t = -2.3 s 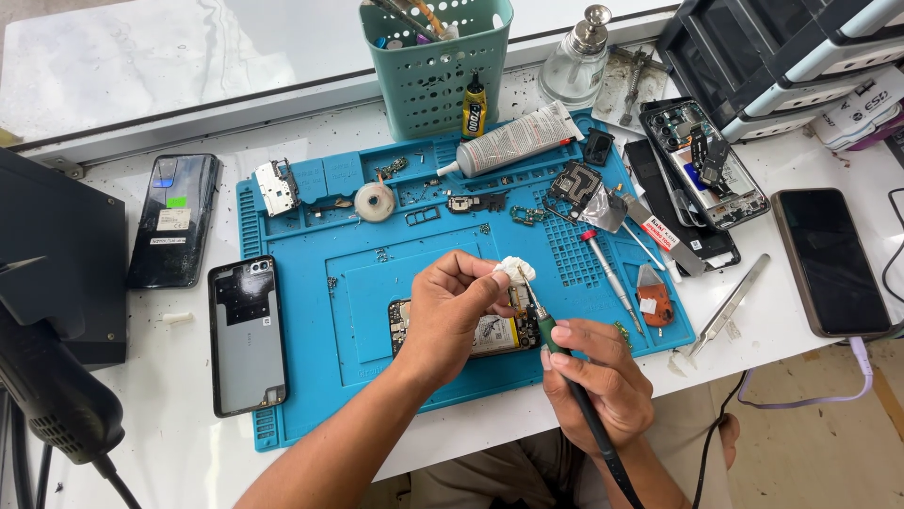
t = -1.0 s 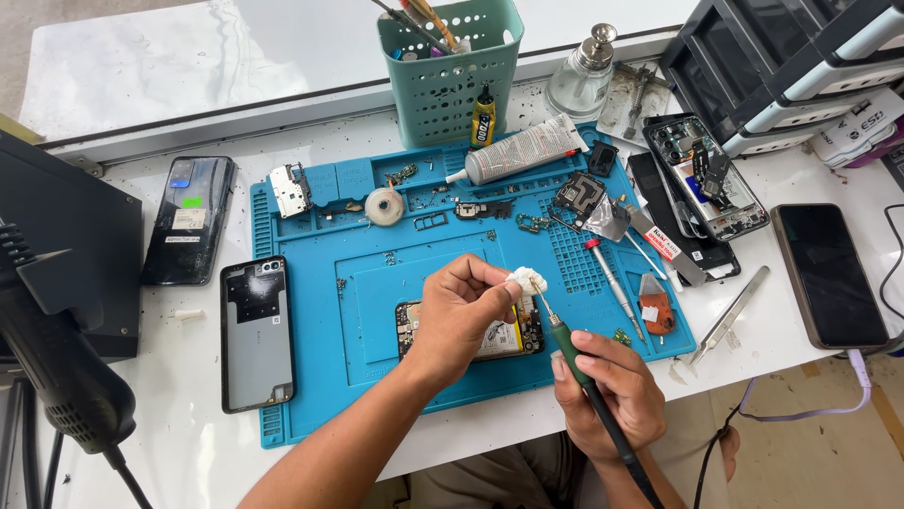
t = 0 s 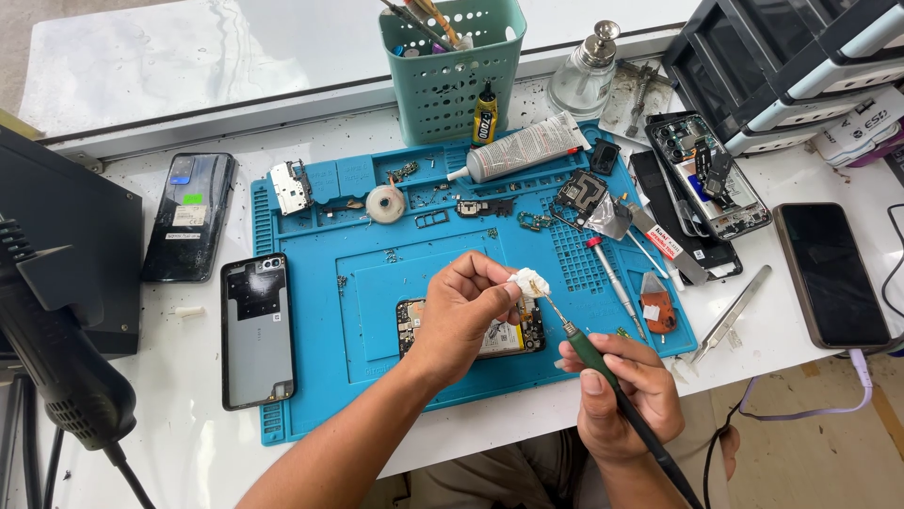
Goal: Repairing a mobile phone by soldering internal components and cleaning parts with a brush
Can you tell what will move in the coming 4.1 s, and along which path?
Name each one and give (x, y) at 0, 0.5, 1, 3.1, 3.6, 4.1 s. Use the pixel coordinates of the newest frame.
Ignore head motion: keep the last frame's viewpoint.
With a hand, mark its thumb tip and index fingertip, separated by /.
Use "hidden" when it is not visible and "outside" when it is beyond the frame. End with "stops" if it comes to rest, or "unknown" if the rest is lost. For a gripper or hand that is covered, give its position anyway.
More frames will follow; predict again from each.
green-handled soldering iron: (596, 363) (611, 359) (608, 358) outside outside outside
white tissue wad: (530, 284) (542, 291) (541, 290) (538, 181) stops
right hand: (594, 374)/(610, 366) (620, 366)/(625, 360) (618, 366)/(623, 360) outside unknown

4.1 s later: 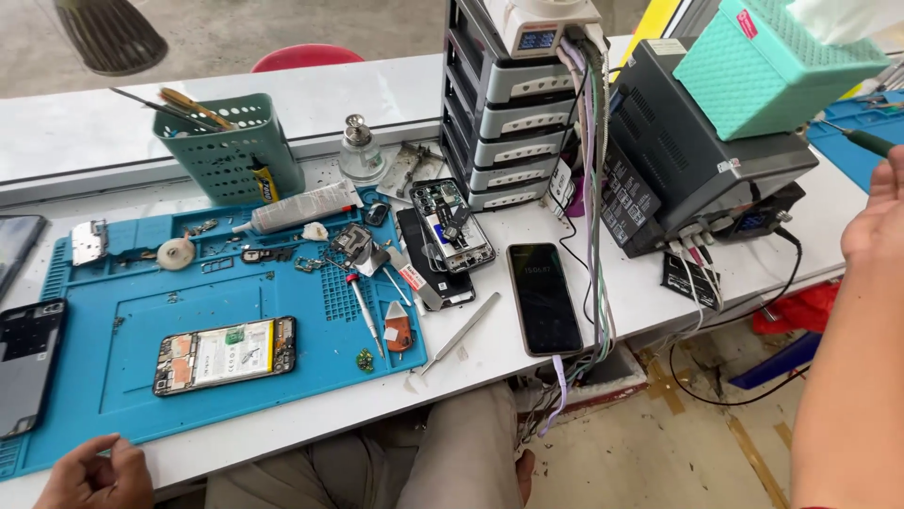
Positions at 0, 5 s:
left hand: (127, 439)/(117, 436) (141, 428)/(133, 420)
right hand: outside (446, 355)/(451, 339)

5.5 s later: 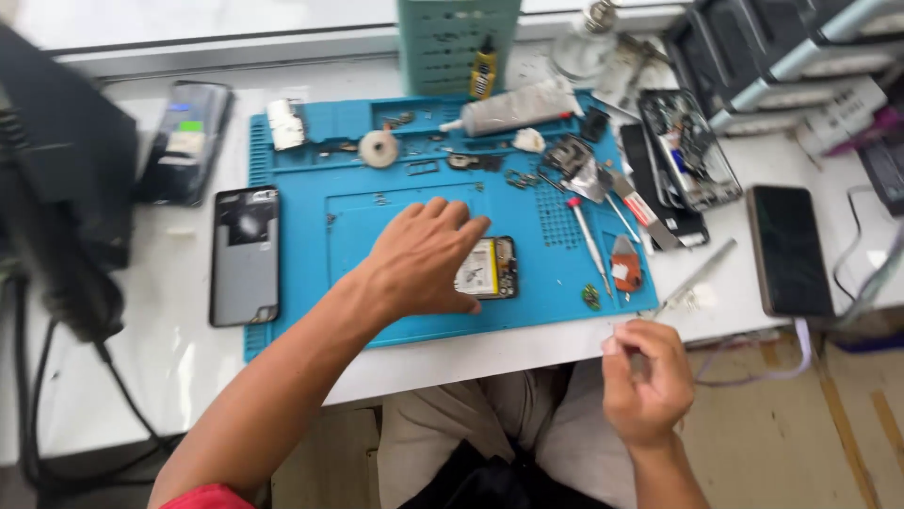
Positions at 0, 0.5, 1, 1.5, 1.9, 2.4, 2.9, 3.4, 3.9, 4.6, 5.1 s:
small green circuit board: (590, 297) (590, 297) (596, 292) (556, 304) (535, 300) (522, 301) (514, 284) (505, 262) (499, 245) (500, 274) (502, 272)
left hand: (479, 317)/(484, 224) (475, 319)/(473, 242) (474, 316)/(476, 247) (519, 304)/(520, 297) (511, 289)/(510, 308) (516, 293)/(508, 312) (503, 275)/(501, 285) (493, 260)/(493, 267) (489, 253)/(489, 239) (493, 269)/(508, 258) (508, 288)/(523, 258)
right hand: (615, 340)/(614, 336) (592, 311)/(603, 297) (606, 299)/(604, 294) (572, 307)/(559, 325) (550, 316)/(548, 302) (532, 315)/(531, 303) (554, 331)/(554, 316) (542, 330)/(541, 327) unknown

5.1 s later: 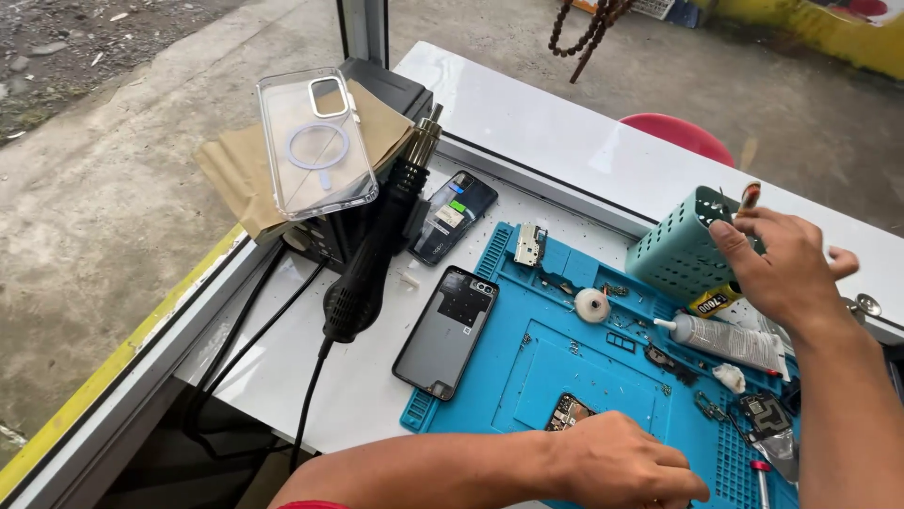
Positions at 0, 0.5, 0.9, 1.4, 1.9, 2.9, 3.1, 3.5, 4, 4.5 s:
yellow toothbrush: (747, 209) (800, 198) (874, 300) outside outside (894, 352) (901, 354) outside outside outside
left hand: outside/(706, 492) (686, 500)/(707, 493) (691, 499)/(718, 489) (682, 496)/(693, 497) (685, 491)/(698, 494) (689, 496)/(711, 500) (687, 507)/outside (694, 508)/outside outside outside
right hand: (719, 221)/(727, 232) (752, 230)/(799, 188) (784, 360)/(876, 290) outside outside (903, 377)/(886, 364) outside/(892, 350) outside outside/(903, 355) outside

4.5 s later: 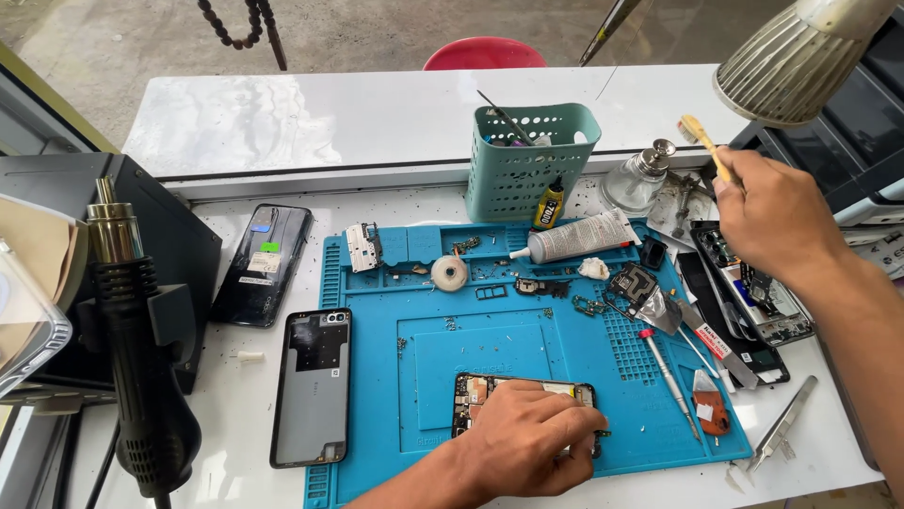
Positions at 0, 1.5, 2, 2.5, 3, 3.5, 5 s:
small green circuit board: hidden (550, 347) (556, 348) (556, 354) (551, 350) (566, 357) (573, 372)
yellow toothbrush: (718, 164) (593, 385) (615, 392) (600, 397) (605, 403) (629, 406) (619, 422)
left hand: (589, 431)/(604, 427) (543, 351)/(551, 336) (545, 353)/(552, 337) (542, 361)/(550, 344) (540, 361)/(541, 340) (554, 360)/(561, 345) (571, 387)/(579, 359)
right hand: (725, 185)/(717, 161) (614, 427)/(606, 388) (626, 433)/(622, 394) (624, 436)/(611, 401) (618, 440)/(602, 411) (634, 445)/(631, 405) (629, 464)/(627, 422)

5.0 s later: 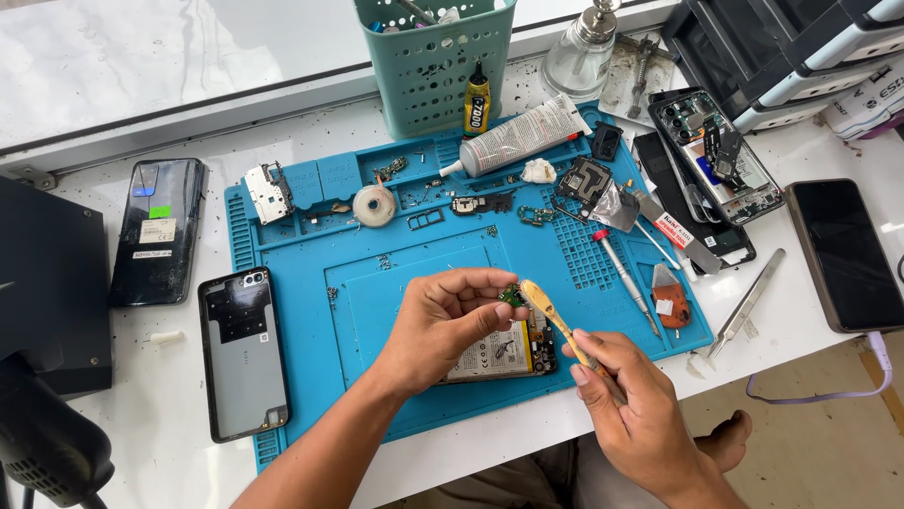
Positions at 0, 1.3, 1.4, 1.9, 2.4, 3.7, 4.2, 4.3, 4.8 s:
yellow toothbrush: (569, 336) (565, 340) (565, 339) (555, 342) (565, 322) (547, 341) (549, 340) (551, 339) (560, 334)
left hand: (510, 313)/(518, 280) (499, 295)/(518, 276) (499, 294)/(517, 277) (505, 298)/(515, 282) (495, 288)/(505, 275) (496, 290)/(515, 276) (485, 282)/(514, 284) (488, 282)/(513, 281) (498, 311)/(507, 288)
right hand: (581, 377)/(577, 335) (577, 382)/(574, 340) (577, 382)/(574, 339) (566, 382)/(563, 342) (568, 365)/(567, 328) (556, 384)/(553, 340) (560, 380)/(557, 337) (561, 382)/(558, 337) (566, 378)/(567, 333)

